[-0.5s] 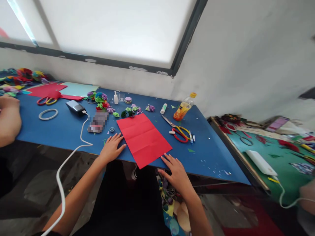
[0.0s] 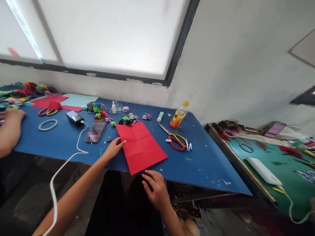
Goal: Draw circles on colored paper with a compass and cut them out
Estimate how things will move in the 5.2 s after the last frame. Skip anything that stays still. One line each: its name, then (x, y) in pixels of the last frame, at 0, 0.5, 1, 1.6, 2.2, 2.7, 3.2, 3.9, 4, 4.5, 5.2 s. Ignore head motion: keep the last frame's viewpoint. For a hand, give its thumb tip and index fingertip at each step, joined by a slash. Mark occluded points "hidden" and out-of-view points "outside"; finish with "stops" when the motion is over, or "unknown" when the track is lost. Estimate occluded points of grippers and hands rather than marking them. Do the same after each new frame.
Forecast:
creased red paper sheet: (141, 146) (134, 160) (134, 157) (130, 150) (128, 147) (129, 146) stops
large scissors with red and yellow handles: (172, 136) (172, 135) (169, 132) (169, 128) (167, 133) (169, 134) (167, 135) (166, 134) (166, 135) (166, 134) (171, 128)
left hand: (125, 140)/(126, 140) (117, 145)/(117, 140) (122, 136)/(123, 137) (115, 133)/(117, 133) (115, 133)/(114, 132) (112, 133)/(113, 131) stops
right hand: (145, 181)/(142, 175) (175, 145)/(174, 140) (174, 137)/(176, 138) (164, 137)/(174, 131) (166, 139)/(172, 134) (168, 138)/(172, 134) (168, 138)/(171, 135) (168, 138)/(171, 135) (168, 138)/(171, 135) (167, 138)/(171, 135) (169, 135)/(173, 131)

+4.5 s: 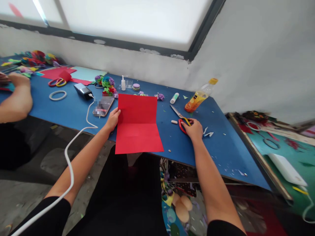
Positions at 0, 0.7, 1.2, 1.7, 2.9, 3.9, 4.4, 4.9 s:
creased red paper sheet: (138, 124) (137, 124) (136, 123) (135, 123) (128, 95) (124, 106) (132, 121) (127, 112)
large scissors with red and yellow handles: (181, 117) (189, 110) (171, 118) (176, 116) (163, 174) (169, 170) hidden hidden
left hand: (122, 109)/(125, 107) (120, 109)/(123, 105) (118, 108)/(120, 105) (118, 108)/(119, 105) (103, 95)/(103, 93) (101, 105)/(103, 104) (106, 108)/(108, 107) (103, 106)/(104, 105)
right hand: (181, 122)/(187, 119) (185, 118)/(190, 115) (166, 126)/(168, 120) (171, 122)/(174, 121) (160, 182)/(153, 169) (166, 178)/(157, 168) unknown

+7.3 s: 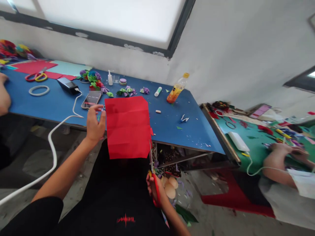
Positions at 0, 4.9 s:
left hand: (106, 115)/(107, 113) (138, 146)/(140, 156)

